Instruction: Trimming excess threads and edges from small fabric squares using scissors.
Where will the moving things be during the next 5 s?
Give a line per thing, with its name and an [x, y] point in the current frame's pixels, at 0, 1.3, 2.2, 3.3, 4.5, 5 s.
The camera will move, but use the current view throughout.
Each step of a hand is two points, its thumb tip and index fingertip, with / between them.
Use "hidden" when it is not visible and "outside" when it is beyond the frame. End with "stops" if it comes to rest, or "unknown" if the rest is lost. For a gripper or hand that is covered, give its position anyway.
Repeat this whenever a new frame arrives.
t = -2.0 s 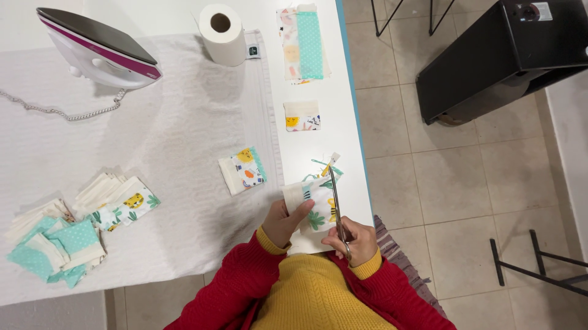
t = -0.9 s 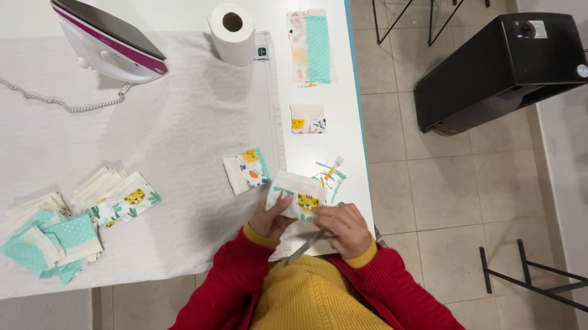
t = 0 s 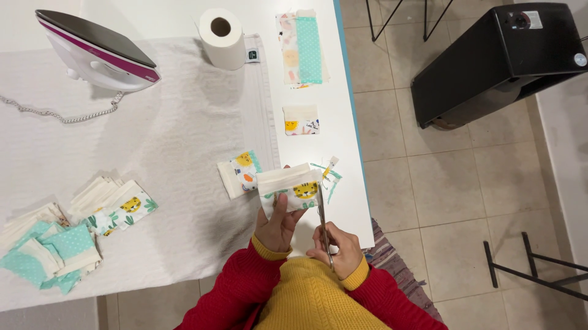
metal scissors: [324, 227] [329, 220] [331, 222] [334, 209] [319, 194] [341, 171]
tiger and palm print fabric square: [289, 188] [297, 191] [304, 197] [241, 175] hidden [237, 186]
tiger and leaf print fabric square: [124, 208] [124, 208] [124, 208] [124, 208] [233, 185] [287, 206]
left hand: [282, 196]/[286, 179] [291, 199]/[296, 188] [296, 203]/[303, 196] [238, 180]/[242, 173] [222, 191]/[210, 172] [275, 209]/[286, 200]
right hand: [306, 254]/[316, 239] [311, 243]/[323, 237] [315, 243]/[325, 242] [323, 229]/[326, 233] [295, 219]/[305, 210] [307, 201]/[325, 187]

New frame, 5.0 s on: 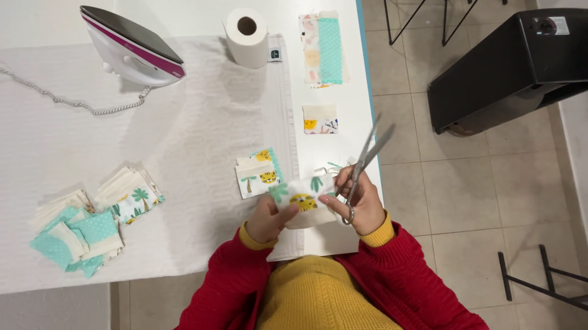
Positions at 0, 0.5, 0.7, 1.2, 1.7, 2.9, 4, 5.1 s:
metal scissors: [359, 169] [344, 234] [344, 236] [345, 234] [348, 235] [347, 224] [341, 224] [342, 233]
tiger and leaf print fabric square: [304, 201] [304, 200] [305, 203] [308, 205] [314, 208] [314, 212] [300, 187] [311, 192]
left hand: [291, 204]/[302, 196] [294, 194]/[307, 192] [297, 199]/[310, 197] [299, 198]/[310, 197] [307, 199]/[319, 197] [310, 203]/[319, 206] [291, 189]/[301, 186] [303, 189]/[315, 188]
right hand: [324, 197]/[342, 183] [339, 270]/[338, 248] [331, 270]/[338, 246] [333, 262]/[343, 250] [335, 263]/[348, 256] [336, 248]/[341, 244] [331, 257]/[336, 246] [330, 260]/[341, 256]

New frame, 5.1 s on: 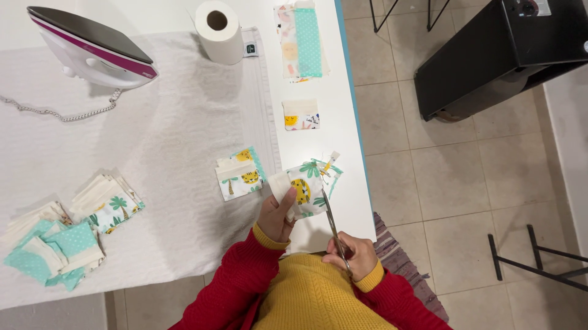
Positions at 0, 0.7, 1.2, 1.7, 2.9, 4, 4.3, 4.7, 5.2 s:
metal scissors: [334, 229] [335, 220] [335, 215] [336, 215] [341, 208] [339, 194] [339, 187] [349, 185] [351, 179]
tiger and leaf print fabric square: [299, 191] [305, 193] [308, 200] [310, 200] [228, 177] [233, 177] stops
palm tree print fabric square: [113, 206] [113, 206] [113, 206] [113, 206] [113, 206] [147, 183] [289, 194] [295, 192] [293, 189]
left hand: [291, 188]/[303, 186] [296, 193]/[309, 191] [300, 197]/[312, 196] [301, 199]/[312, 200] [244, 166]/[235, 152] [139, 181]/[130, 177] [268, 184]/[273, 172] [289, 196]/[296, 192] [290, 194]/[298, 189]
right hand: [322, 257]/[333, 253] [323, 249]/[330, 246] [324, 243]/[330, 236] [323, 242]/[331, 240] [332, 220]/[334, 226] [328, 211]/[332, 211] [314, 211]/[327, 203] [317, 209]/[331, 204] [316, 203]/[333, 192]

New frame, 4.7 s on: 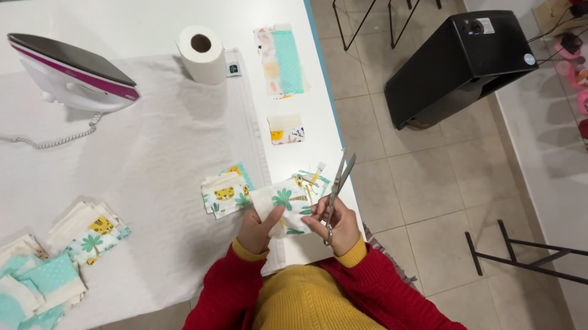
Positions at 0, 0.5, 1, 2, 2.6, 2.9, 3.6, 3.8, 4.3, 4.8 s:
metal scissors: [334, 194] [335, 189] [320, 192] [318, 230] [321, 234] [321, 232] [320, 229] [321, 231] [319, 228] [322, 203]
palm tree print fabric square: [283, 207] [281, 204] [284, 191] [276, 202] [278, 204] [282, 206] [287, 212] [288, 212] [288, 214] [283, 210]
left hand: [278, 211]/[285, 207] [279, 209]/[286, 204] [273, 213]/[272, 198] [271, 212]/[279, 197] [272, 214]/[281, 199] [276, 217]/[284, 202] [280, 221]/[288, 207] [280, 222]/[289, 210] [282, 227]/[291, 215] [280, 224]/[288, 207]
right hand: [306, 221]/[319, 214] [304, 215]/[320, 203] [296, 202]/[303, 196] [311, 266]/[316, 251] [311, 262]/[325, 257] [311, 263]/[322, 254] [310, 257]/[321, 255] [311, 258]/[322, 256] [308, 254]/[318, 252] [308, 227]/[308, 220]

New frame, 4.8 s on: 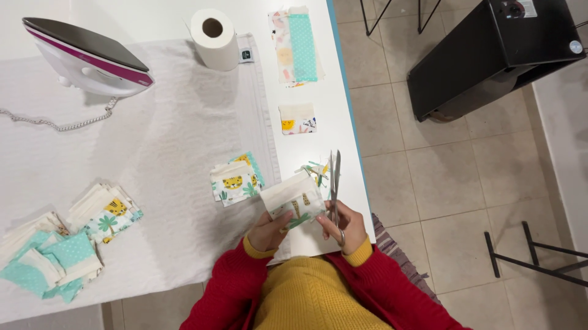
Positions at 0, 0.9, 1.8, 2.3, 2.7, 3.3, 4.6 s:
metal scissors: [334, 197] [326, 232] [323, 226] [326, 220] [325, 218] [329, 214] [335, 211]
palm tree print fabric square: [293, 201] [287, 191] [285, 189] [293, 195] [294, 195] [301, 202] [224, 181]
left hand: [289, 215]/[298, 199] [278, 200]/[287, 188] [277, 199]/[284, 183] [285, 203]/[294, 188] [286, 204]/[293, 187] [292, 208]/[299, 194] [218, 176]/[212, 168]
right hand: [318, 220]/[317, 213] [317, 265]/[322, 252] [312, 254]/[324, 251] [314, 248]/[321, 242] [312, 245]/[321, 243] [313, 238]/[324, 238] [327, 230]/[334, 236]

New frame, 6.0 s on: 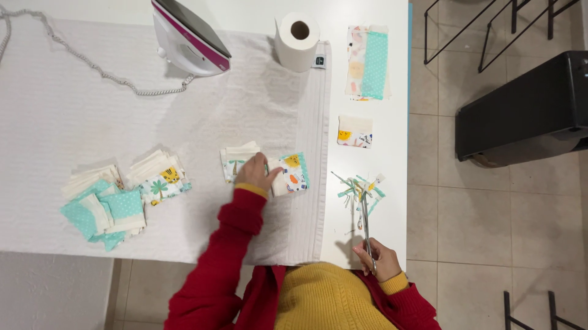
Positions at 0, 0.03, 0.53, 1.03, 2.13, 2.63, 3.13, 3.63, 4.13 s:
lion print fabric square: [288, 174] [288, 174] [289, 169] [274, 149] [280, 128] [245, 206] stops
teal dotted fabric square: hidden hidden [292, 173] [292, 173] [292, 173] [292, 173] [289, 167] [281, 138] [281, 138]
left hand: [282, 171]/[268, 163] [282, 174]/[266, 166] [282, 173]/[277, 171] [268, 133]/[269, 127] [274, 141]/[276, 130] [270, 187]/[257, 186] [285, 174]/[278, 171] [259, 129]/[261, 110] [165, 158]/[158, 144]

